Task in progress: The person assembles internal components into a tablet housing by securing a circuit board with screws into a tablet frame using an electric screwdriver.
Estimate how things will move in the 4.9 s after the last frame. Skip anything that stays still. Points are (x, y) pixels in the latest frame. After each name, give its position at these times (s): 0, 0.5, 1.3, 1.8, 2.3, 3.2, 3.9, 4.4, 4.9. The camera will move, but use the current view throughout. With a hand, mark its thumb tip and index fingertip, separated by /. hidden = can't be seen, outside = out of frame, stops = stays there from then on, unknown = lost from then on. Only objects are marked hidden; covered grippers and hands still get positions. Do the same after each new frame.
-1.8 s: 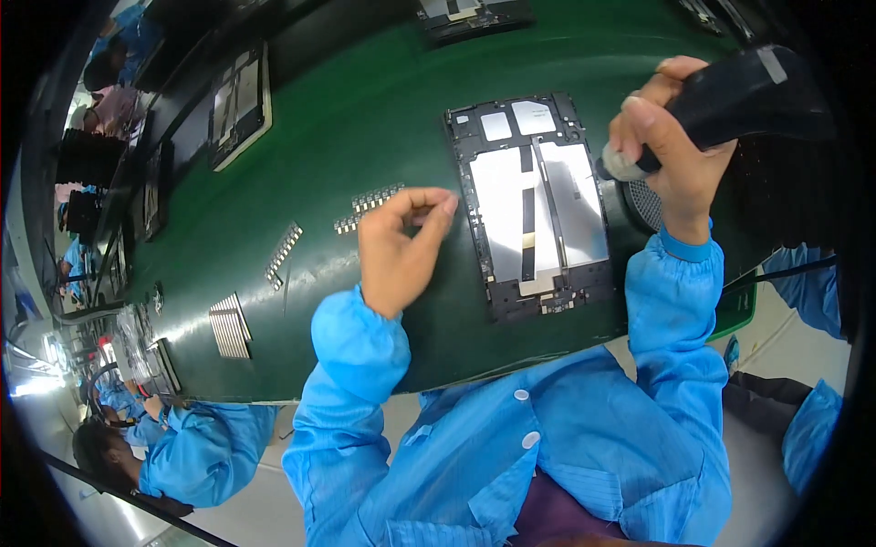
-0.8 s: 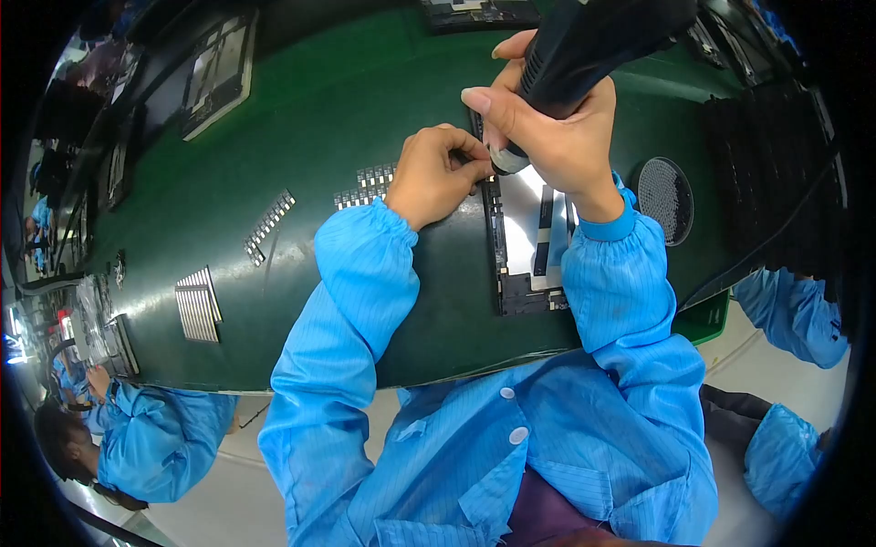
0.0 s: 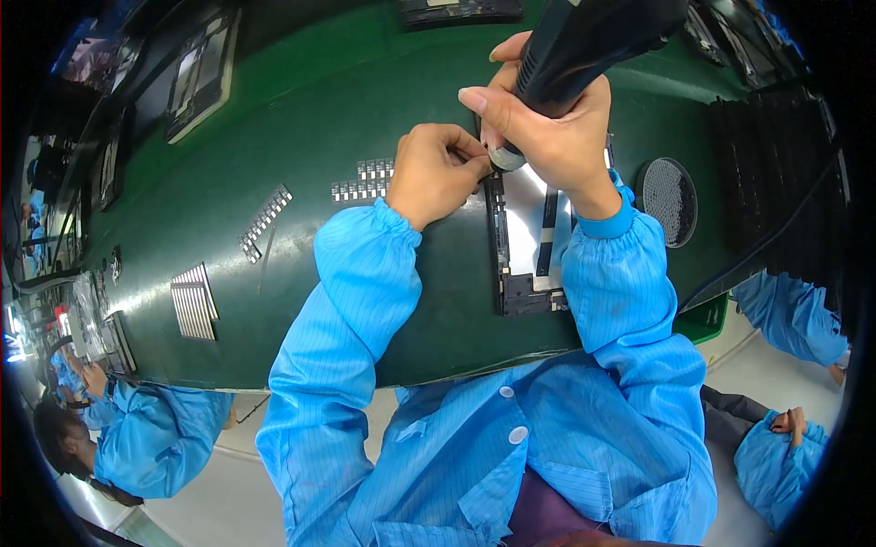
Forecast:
black electric screwdriver: (564, 66) (548, 63) (745, 137) (734, 135) (730, 130) (604, 40) (544, 38) (529, 49) (695, 103)
black tablet frame with silver panels: (541, 212) (541, 212) (541, 212) (541, 212) (541, 212) (541, 212) (541, 212) (541, 212) (530, 146)
long strip of small metal clips: (361, 190) (391, 196) (427, 205) (408, 201) (412, 213) (422, 198) (409, 199) stops
short strip of small metal clips: (376, 170) (393, 176) (419, 187) (405, 181) (412, 195) (428, 181) stops
left hand: (485, 164)/(478, 162) (429, 166)/(428, 145) (387, 222)/(375, 193) (377, 223)/(362, 193) (382, 223)/(369, 189) (398, 197)/(393, 194) (428, 204)/(428, 190) (417, 212)/(431, 197) (523, 254)/(531, 217)
right hand: (470, 97)/(490, 54) (441, 139)/(467, 94) (714, 116)/(721, 111) (696, 110)/(707, 110) (690, 110)/(704, 106) (513, 58)/(538, 23) (460, 69)/(479, 39) (429, 111)/(453, 89) (607, 93)/(636, 54)

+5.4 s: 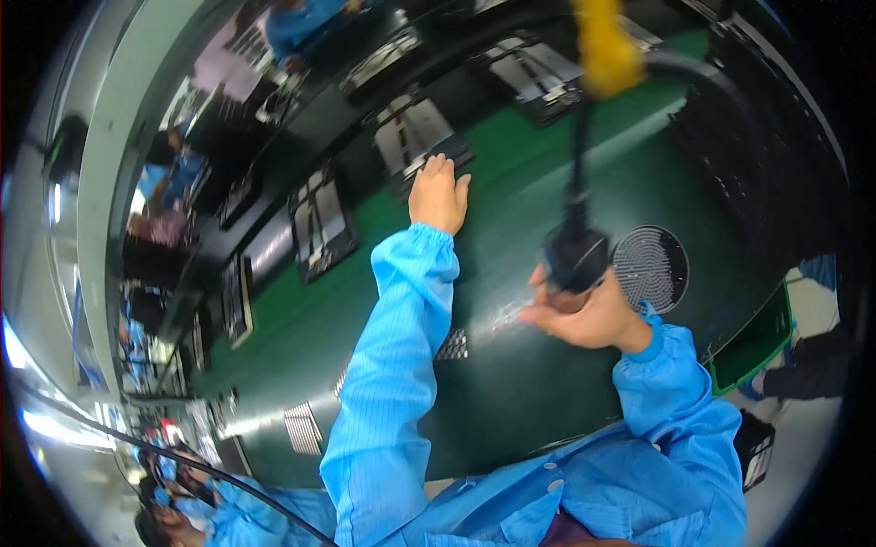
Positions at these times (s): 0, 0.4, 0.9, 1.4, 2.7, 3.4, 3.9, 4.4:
black electric screwdriver: (575, 260) (535, 301) (606, 210) (728, 177) (694, 167) (620, 210) (518, 225) (495, 228)
black tablet frame with silver panels: (531, 75) (543, 73) (546, 120) (558, 308) (559, 296) stops
left hand: (468, 176)/(452, 163) (537, 134)/(513, 99) (508, 190)/(517, 147) (532, 386)/(534, 349) (512, 263)/(490, 224) (501, 299)/(498, 294) (504, 289)/(499, 281) (506, 289)/(496, 282)
right hand: (523, 318)/(532, 279) (531, 337)/(532, 289) (591, 281)/(594, 232) (683, 190)/(693, 156) (653, 177)/(664, 156) (575, 229)/(575, 178) (465, 271)/(464, 228) (449, 273)/(447, 237)

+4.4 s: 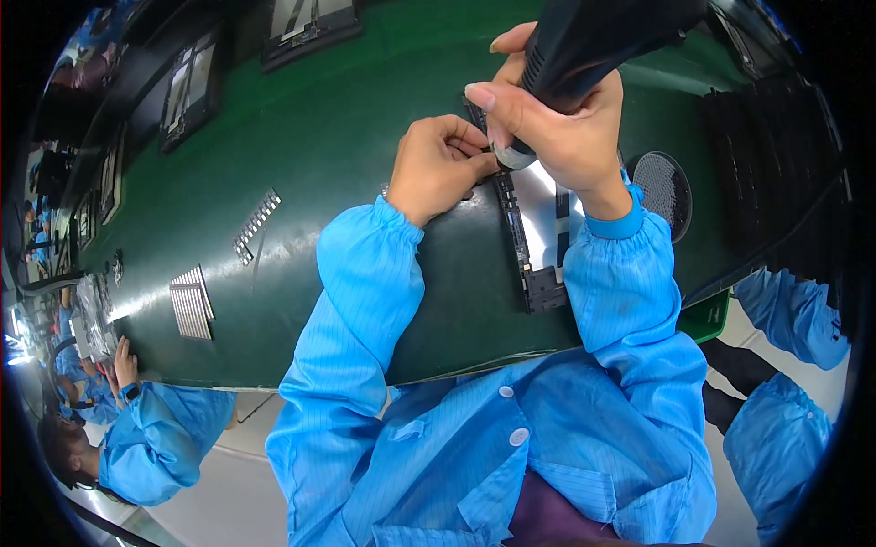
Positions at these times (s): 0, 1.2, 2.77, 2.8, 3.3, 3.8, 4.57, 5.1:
black electric screwdriver: (575, 62) (757, 161) (603, 53) (601, 52) (589, 55) (732, 114) (751, 180) (767, 186)
long strip of small metal clips: (370, 214) (370, 214) (370, 214) (370, 214) (370, 214) (401, 215) (390, 214) (403, 210)
left hand: (496, 164)/(483, 152) (486, 159)/(466, 148) (512, 153)/(501, 150) (512, 153)/(501, 150) (495, 149)/(489, 146) (391, 207)/(376, 187) (418, 210)/(413, 207) (416, 230)/(414, 219)
right hand: (477, 94)/(493, 48) (720, 142)/(726, 132) (507, 80)/(525, 35) (505, 80)/(523, 35) (485, 97)/(503, 62) (660, 114)/(675, 71) (711, 160)/(726, 149) (727, 160)/(742, 150)

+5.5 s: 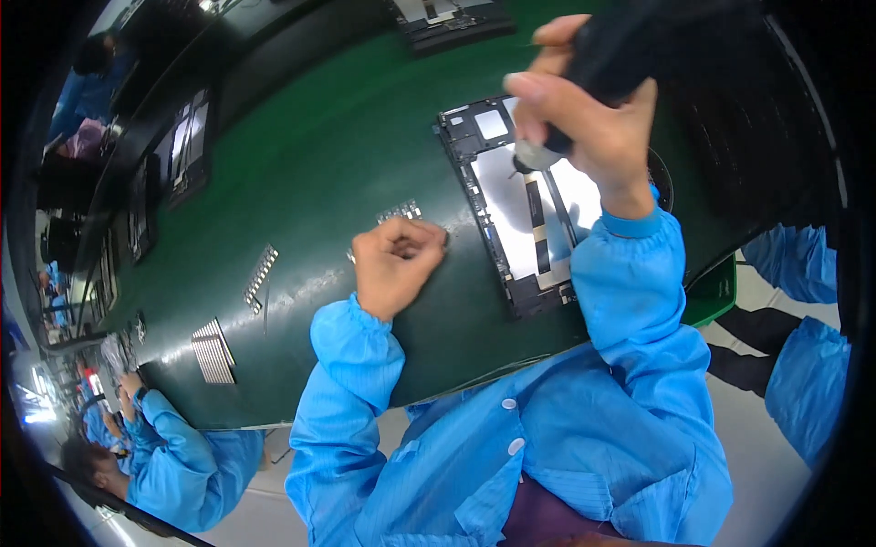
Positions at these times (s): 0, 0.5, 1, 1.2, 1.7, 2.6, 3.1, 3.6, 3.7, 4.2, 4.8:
black electric screwdriver: (605, 66) (514, 56) (511, 59) (505, 68) (652, 73) (588, 136) (728, 114) (726, 149) stops
black tablet frame with silver panels: (527, 205) (527, 205) (527, 205) (527, 205) (540, 172) (423, 21) stops
black tablet frame with silver panels: (452, 21) (452, 21) (452, 21) (452, 21) (452, 21) (377, 29) (353, 26) (509, 191) (517, 194) (542, 174) (541, 175)
left hand: (441, 242)/(433, 238) (417, 218)/(415, 210) (403, 223)/(414, 214) (436, 247)/(442, 231) (482, 274)/(500, 244) (374, 87)/(380, 50) (307, 45)/(311, 14) (494, 313)/(514, 262) (522, 316)/(539, 267) (575, 294)/(594, 283) (555, 259)/(558, 235)
right hand: (526, 85)/(540, 34) (433, 103)/(447, 63) (431, 113)/(446, 77) (417, 137)/(433, 101) (544, 94)/(569, 57) (554, 171)/(572, 151) (686, 103)/(693, 89) (677, 145)/(692, 126) (673, 145)/(688, 125) stops

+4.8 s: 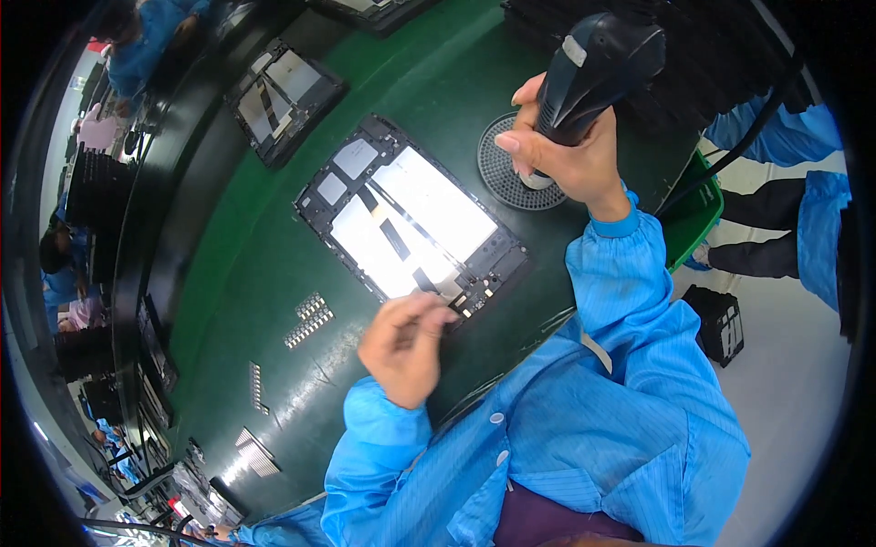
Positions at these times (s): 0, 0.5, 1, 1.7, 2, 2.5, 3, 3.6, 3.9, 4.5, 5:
black electric screwdriver: (578, 93) (576, 92) (317, 152) (270, 164) (272, 164) (280, 177) (451, 38) (569, 72) (570, 70) (565, 68) (316, 132)
left hand: (443, 315)/(431, 296) (363, 288)/(356, 266) (352, 236)/(354, 230) (360, 230)/(344, 231) (359, 229)/(346, 231) (290, 291)/(279, 276) (315, 315)/(305, 309) (401, 503)/(403, 502) outside (385, 324)/(364, 291) (394, 303)/(384, 275)
right hand: (502, 141)/(516, 103) (499, 139)/(502, 72) (289, 231)/(273, 170) (260, 242)/(252, 202) (262, 242)/(257, 203) (276, 256)/(260, 228) (373, 117)/(363, 55) (500, 111)/(508, 79) (501, 111)/(513, 80) (494, 116)/(508, 81) (278, 209)/(274, 159)

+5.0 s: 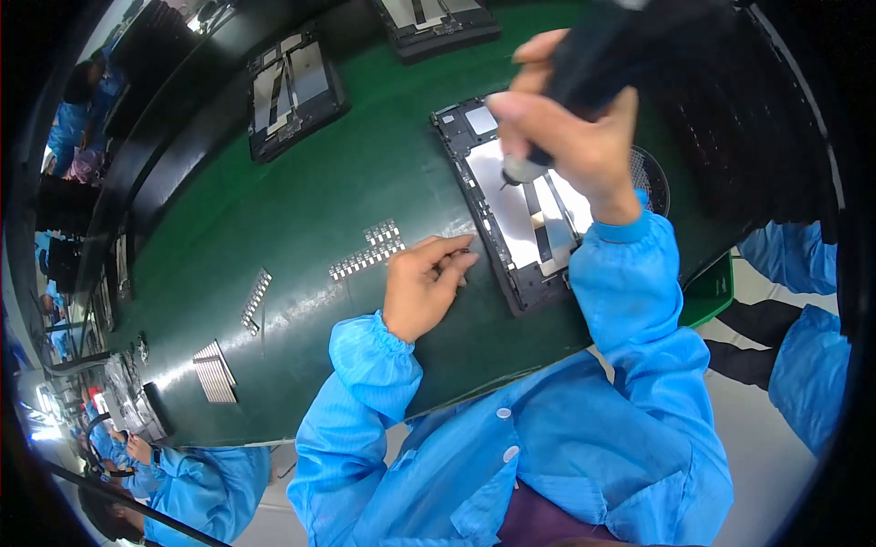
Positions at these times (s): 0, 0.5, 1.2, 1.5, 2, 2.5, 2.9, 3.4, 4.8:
black electric screwdriver: (591, 71) (528, 38) (526, 33) (544, 47) (653, 90) (613, 151) (566, 138) (576, 90) (767, 132)
black tablet frame with silver panels: (527, 205) (527, 205) (527, 205) (527, 205) (555, 150) outside outside stops
black tablet frame with silver panels: (435, 22) (435, 22) (435, 22) (435, 22) (435, 22) (435, 22) (390, 17) outside (577, 200)
left hand: (467, 263)/(467, 232) (465, 237)/(467, 229) (461, 239)/(478, 230) (489, 253)/(503, 237) (496, 262)/(519, 205) (507, 50)/(491, 26) (353, 80)/(352, 54) (242, 26)/(245, 0) (578, 336)/(589, 295)
right hand: (497, 103)/(515, 60) (448, 86)/(460, 48) (445, 92)/(460, 56) (457, 105)/(470, 69) (700, 132)/(564, 62) (647, 187)/(582, 184) (607, 192)/(549, 163) (577, 201)/(566, 92) (736, 115)/(740, 102)

